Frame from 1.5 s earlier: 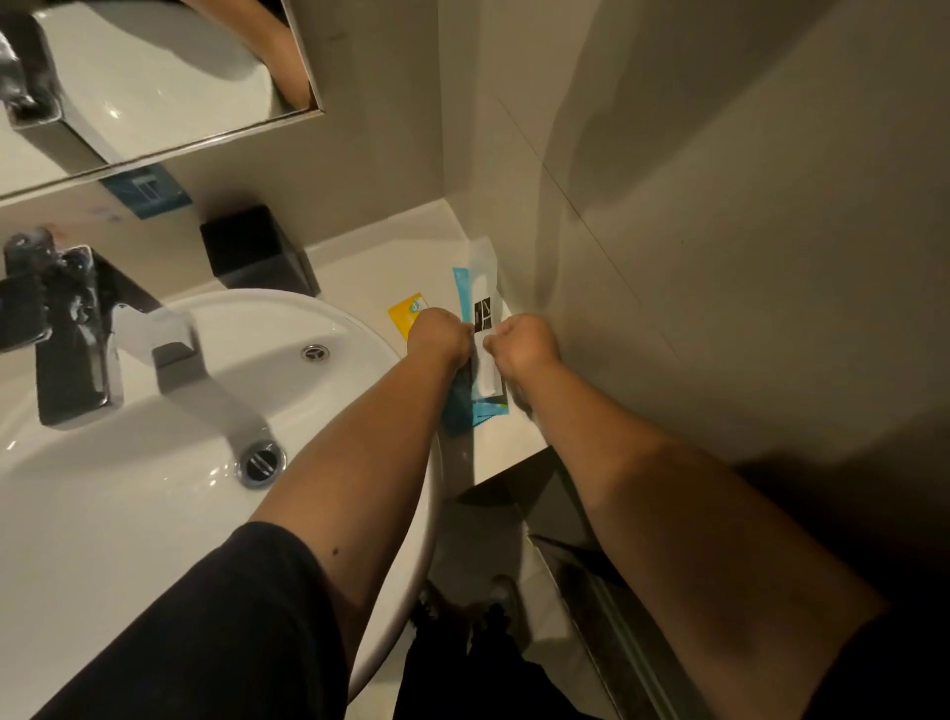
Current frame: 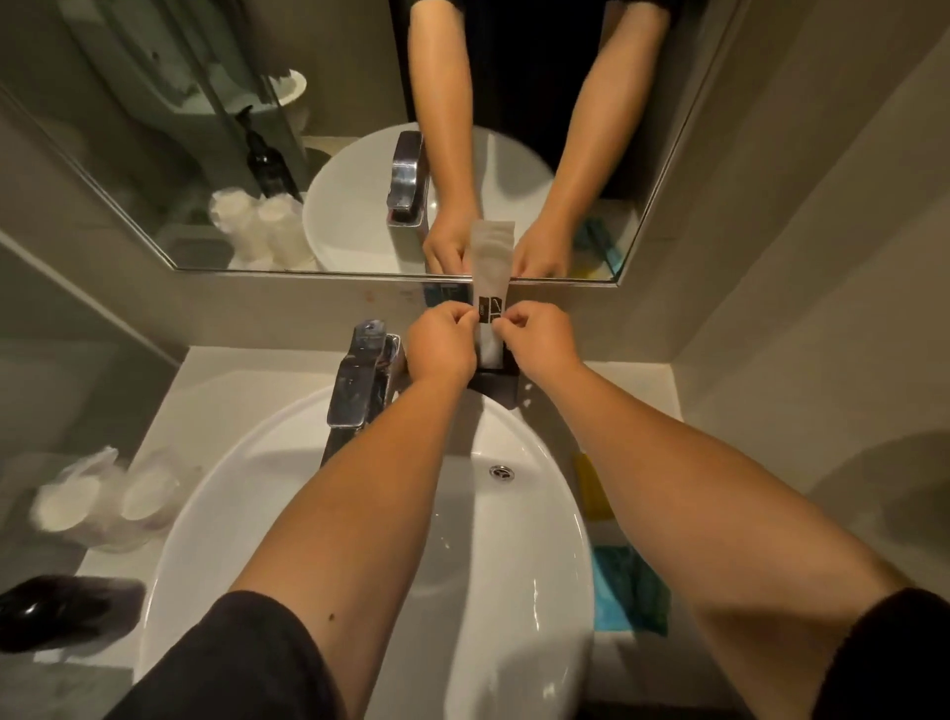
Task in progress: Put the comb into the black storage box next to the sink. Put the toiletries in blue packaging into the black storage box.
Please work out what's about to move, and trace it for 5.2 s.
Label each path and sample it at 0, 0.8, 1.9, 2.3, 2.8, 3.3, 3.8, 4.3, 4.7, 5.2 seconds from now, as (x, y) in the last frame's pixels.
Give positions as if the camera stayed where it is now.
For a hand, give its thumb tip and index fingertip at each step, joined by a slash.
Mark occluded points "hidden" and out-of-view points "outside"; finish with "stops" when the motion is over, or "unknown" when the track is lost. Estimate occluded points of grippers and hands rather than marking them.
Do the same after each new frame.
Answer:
white comb packet: (491, 297) (491, 327) (493, 326) (493, 326) (493, 326) (493, 326) (493, 326) hidden hidden hidden
long blue toothbrush packet: (677, 535) (677, 535) (677, 535) (677, 535) (667, 538) (683, 523) (574, 372) (499, 279) (491, 316) (495, 318)
left hand: (469, 309)/(479, 318) (470, 334)/(475, 346) (488, 337)/(469, 335) (623, 490)/(608, 495) (651, 537)/(634, 525) (657, 510)/(665, 517) (551, 373)/(555, 382) (478, 297)/(486, 301) (473, 338)/(478, 349) (476, 341)/(467, 333)
right hand: (495, 321)/(494, 329) (507, 338)/(507, 351) (565, 338)/(563, 343) (677, 518)/(679, 532) (683, 543)/(689, 556) (678, 523)/(667, 534) (578, 383)/(578, 394) (511, 301)/(507, 317) (513, 342)/(507, 358) (511, 345)/(515, 348)

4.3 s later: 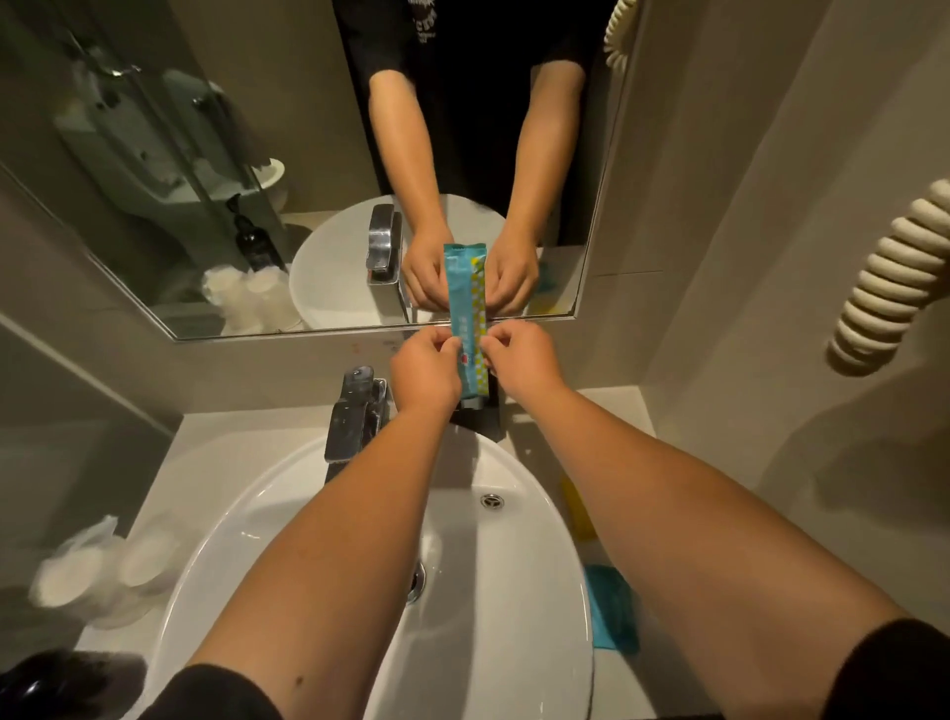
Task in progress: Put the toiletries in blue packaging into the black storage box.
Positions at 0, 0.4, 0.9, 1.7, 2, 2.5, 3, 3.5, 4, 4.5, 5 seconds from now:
long blue toothbrush packet: (469, 321) (467, 355) stops
small blue sachet: (609, 609) (609, 609) (609, 609) (609, 609) (603, 600) (583, 503) (586, 515) (588, 478) (509, 385) (477, 384) (467, 388)
small yellow sachet: (576, 508) (576, 508) (576, 508) (576, 508) (576, 508) (576, 508) (576, 508) (581, 478) (490, 378) (461, 375) (457, 377)
left hand: (453, 339)/(461, 342) (453, 377)/(459, 387) (456, 379)/(447, 374) (505, 488)/(506, 446) stops
right hand: (482, 340)/(480, 354) (490, 377)/(485, 393) (488, 381)/(493, 383) (634, 551)/(636, 556) (593, 595)/(620, 574) (577, 496)/(595, 486) (575, 495)/(588, 488) (582, 453)/(595, 461) (516, 367)/(516, 367) (485, 369)/(484, 362) (482, 378)/(480, 369)

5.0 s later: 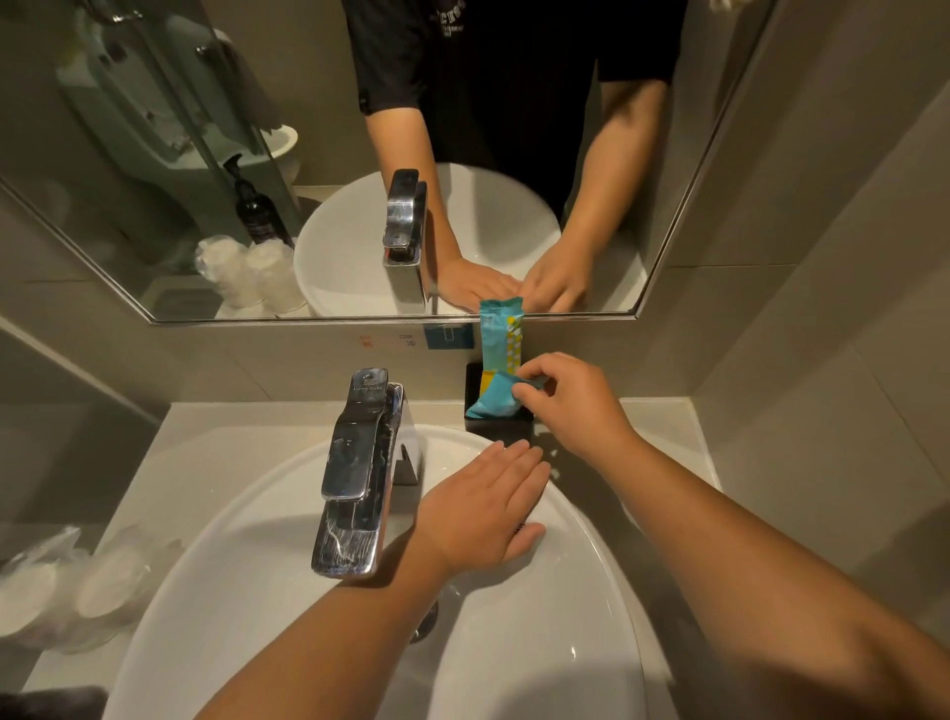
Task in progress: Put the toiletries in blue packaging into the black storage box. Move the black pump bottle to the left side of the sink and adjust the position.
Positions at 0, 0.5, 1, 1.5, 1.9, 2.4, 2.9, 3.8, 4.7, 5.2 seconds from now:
small blue sachet: (497, 396) (500, 398) (497, 405) (497, 412) (490, 415) (492, 415) hidden hidden hidden hidden
small yellow sachet: (487, 383) (489, 386) (480, 394) (486, 403) (486, 409) (488, 410) hidden hidden hidden hidden
black pump bottle: (52, 707) (52, 707) (52, 707) (52, 707) (52, 707) (52, 707) (52, 707) (52, 707) (52, 707) (28, 708)
left hand: (539, 521)/(539, 464) (538, 520)/(538, 462) (538, 521)/(538, 463) (540, 521)/(539, 463) (539, 521)/(537, 463) (538, 522)/(536, 465) (539, 545)/(530, 478) outside outside outside
right hand: (516, 386)/(514, 374) (517, 383)/(515, 375) (514, 399)/(517, 392) (524, 406)/(512, 390) (534, 413)/(507, 399) (567, 409)/(541, 385) (596, 532)/(620, 461) outside outside outside

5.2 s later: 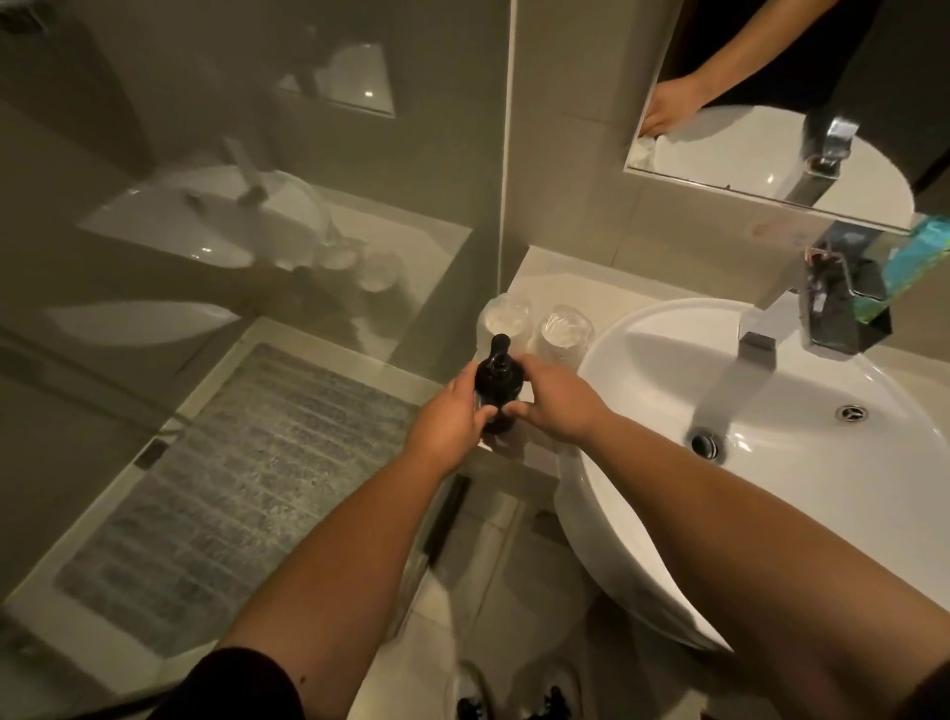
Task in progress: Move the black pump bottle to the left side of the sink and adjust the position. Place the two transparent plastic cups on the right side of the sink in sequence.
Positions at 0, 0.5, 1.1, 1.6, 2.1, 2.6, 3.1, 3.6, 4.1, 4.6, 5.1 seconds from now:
black pump bottle: (499, 386) (547, 290) (650, 227) (657, 253) (651, 255) stops
wrapped transparent plastic cup: (564, 337) (564, 337) (564, 337) (564, 337) (564, 337) (564, 337) (564, 337) (563, 339) (557, 336) (595, 303) (725, 391)
left hand: (494, 405)/(483, 353) (537, 315)/(530, 250) (641, 238)/(649, 195) (646, 261)/(654, 232) (639, 261)/(643, 232) (625, 252)/(617, 211) (589, 328)/(562, 289) (561, 355)/(547, 342) (558, 341)/(543, 332) (590, 309)/(579, 295) (721, 392)/(713, 376)
right hand: (501, 408)/(503, 361) (550, 319)/(562, 254) (649, 244)/(666, 201) (649, 266)/(666, 241) (643, 269)/(661, 241) (660, 264)/(698, 221) (624, 325)/(626, 280) (573, 355)/(571, 314) (557, 349)/(561, 324) (600, 312)/(605, 258) (726, 403)/(745, 356)

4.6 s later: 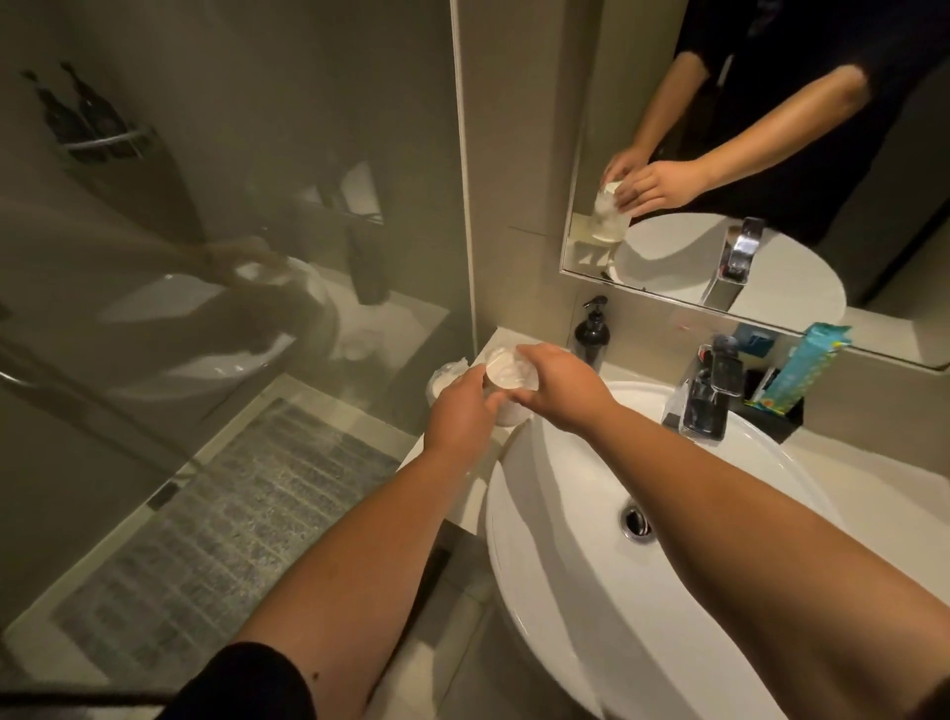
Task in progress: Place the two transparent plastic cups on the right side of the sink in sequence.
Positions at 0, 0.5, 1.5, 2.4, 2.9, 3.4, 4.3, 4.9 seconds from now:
wrapped transparent plastic cup: (511, 383) (607, 466) (895, 453) (847, 442) stops
left hand: (499, 389)/(495, 376) (596, 467)/(595, 453) (911, 458)/(894, 442) (835, 450)/(831, 439) (849, 502)/(827, 475) (732, 542)/(718, 507) (418, 461)/(396, 426) (437, 410)/(411, 378)
right hand: (504, 392)/(518, 347) (592, 477)/(618, 437) (898, 462)/(931, 426) (853, 455)/(886, 419) (887, 523)/(897, 487) (770, 578)/(793, 531) (453, 463)/(478, 414) (459, 412)/(476, 380)

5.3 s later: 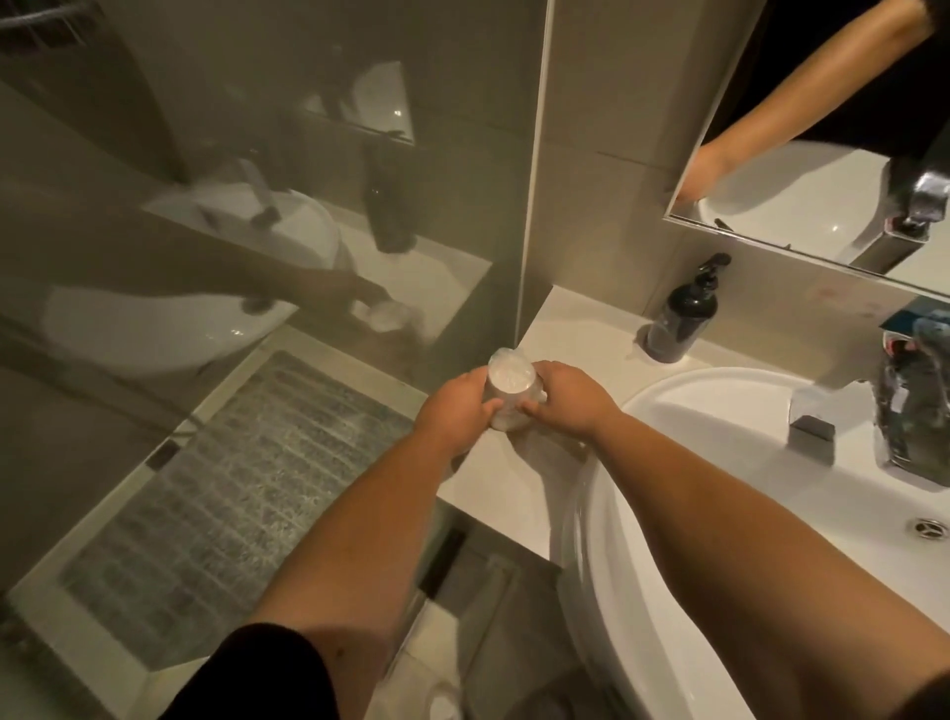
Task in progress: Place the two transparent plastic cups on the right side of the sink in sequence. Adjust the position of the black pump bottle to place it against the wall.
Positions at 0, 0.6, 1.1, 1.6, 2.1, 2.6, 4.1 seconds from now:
wrapped transparent plastic cup: (512, 389) (569, 379) (838, 570) outside outside outside outside
left hand: (499, 398)/(489, 370) (555, 396)/(546, 359) (825, 587)/(838, 535) outside outside outside outside
right hand: (514, 402)/(519, 381) (577, 403)/(581, 366) (863, 631)/(862, 572) outside outside outside outside

